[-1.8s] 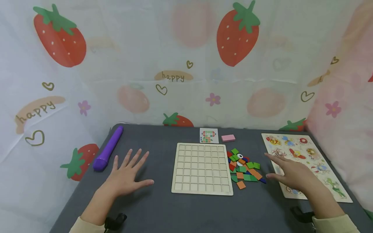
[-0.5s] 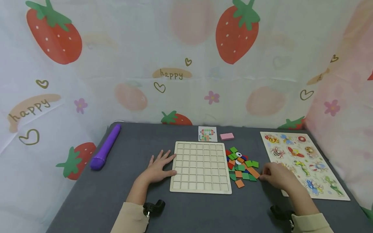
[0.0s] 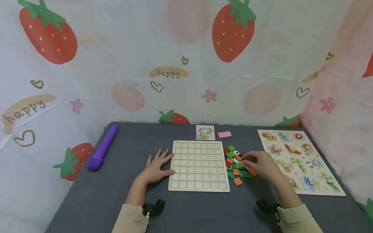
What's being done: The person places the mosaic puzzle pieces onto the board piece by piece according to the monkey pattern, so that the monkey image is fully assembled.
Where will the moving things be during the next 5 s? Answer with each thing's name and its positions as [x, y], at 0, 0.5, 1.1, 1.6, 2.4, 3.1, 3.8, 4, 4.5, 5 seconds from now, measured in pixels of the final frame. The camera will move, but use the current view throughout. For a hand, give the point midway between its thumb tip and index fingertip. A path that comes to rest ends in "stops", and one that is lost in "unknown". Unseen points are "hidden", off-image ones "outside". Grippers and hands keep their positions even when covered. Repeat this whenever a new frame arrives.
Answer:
orange square tile: [230, 161] hidden hidden hidden hidden hidden [226, 155] [221, 153] [211, 154] [211, 157]
right hand: [236, 158] [222, 154] [215, 151] [212, 153] [219, 150] [225, 156] [221, 152] [217, 148] [208, 149] [208, 151]

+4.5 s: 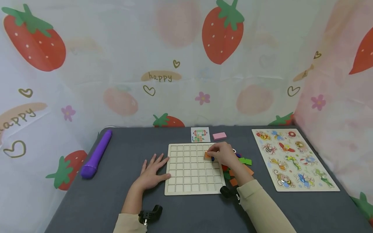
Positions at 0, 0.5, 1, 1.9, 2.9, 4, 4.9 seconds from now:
red quarter-circle tile: [225, 168] [225, 168] [225, 168] [224, 168] [223, 163] [214, 148] [207, 154]
right hand: [204, 151] [203, 153] [204, 153] [218, 159] [218, 158] [208, 142] [201, 149]

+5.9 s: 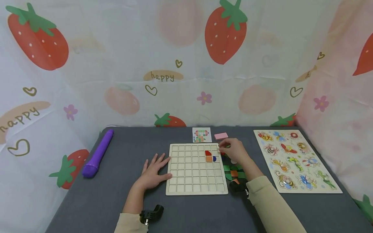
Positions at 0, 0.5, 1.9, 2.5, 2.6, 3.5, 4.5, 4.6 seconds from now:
red quarter-circle tile: hidden [223, 152] [219, 151] [212, 160] [211, 162] [209, 165] stops
right hand: [214, 146] [217, 149] [214, 148] [209, 155] [208, 157] [205, 159] [206, 157] [208, 156]

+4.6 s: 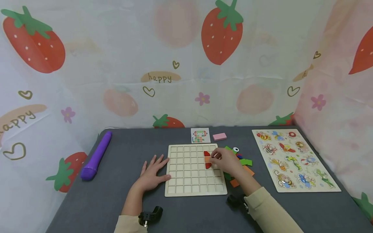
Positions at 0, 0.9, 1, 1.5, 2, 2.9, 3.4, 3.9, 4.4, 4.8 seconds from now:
dark green square tile: [225, 168] [225, 168] [225, 168] [225, 168] [225, 168] [218, 158] [207, 160] [201, 164] stops
right hand: [206, 156] [219, 153] [219, 155] [220, 163] [221, 164] [214, 155] [205, 156] [199, 159] stops

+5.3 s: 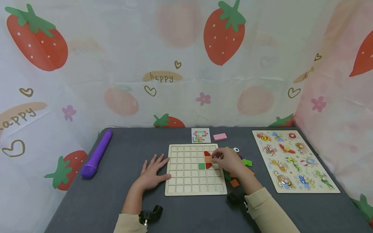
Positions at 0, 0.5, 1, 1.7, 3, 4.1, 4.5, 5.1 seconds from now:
round white eye tile: [236, 150] hidden hidden [236, 150] [215, 154] [200, 160] stops
right hand: [207, 156] [218, 150] [226, 146] [230, 147] [210, 150] [198, 156] [198, 156] [210, 146]

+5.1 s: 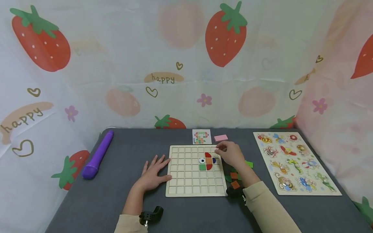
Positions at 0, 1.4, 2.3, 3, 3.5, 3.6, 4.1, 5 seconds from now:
light green square tile: hidden [225, 149] [204, 152] [201, 155] stops
right hand: [211, 147] [220, 147] [202, 148] [197, 150] [204, 147] [207, 147] [219, 147] [228, 151]

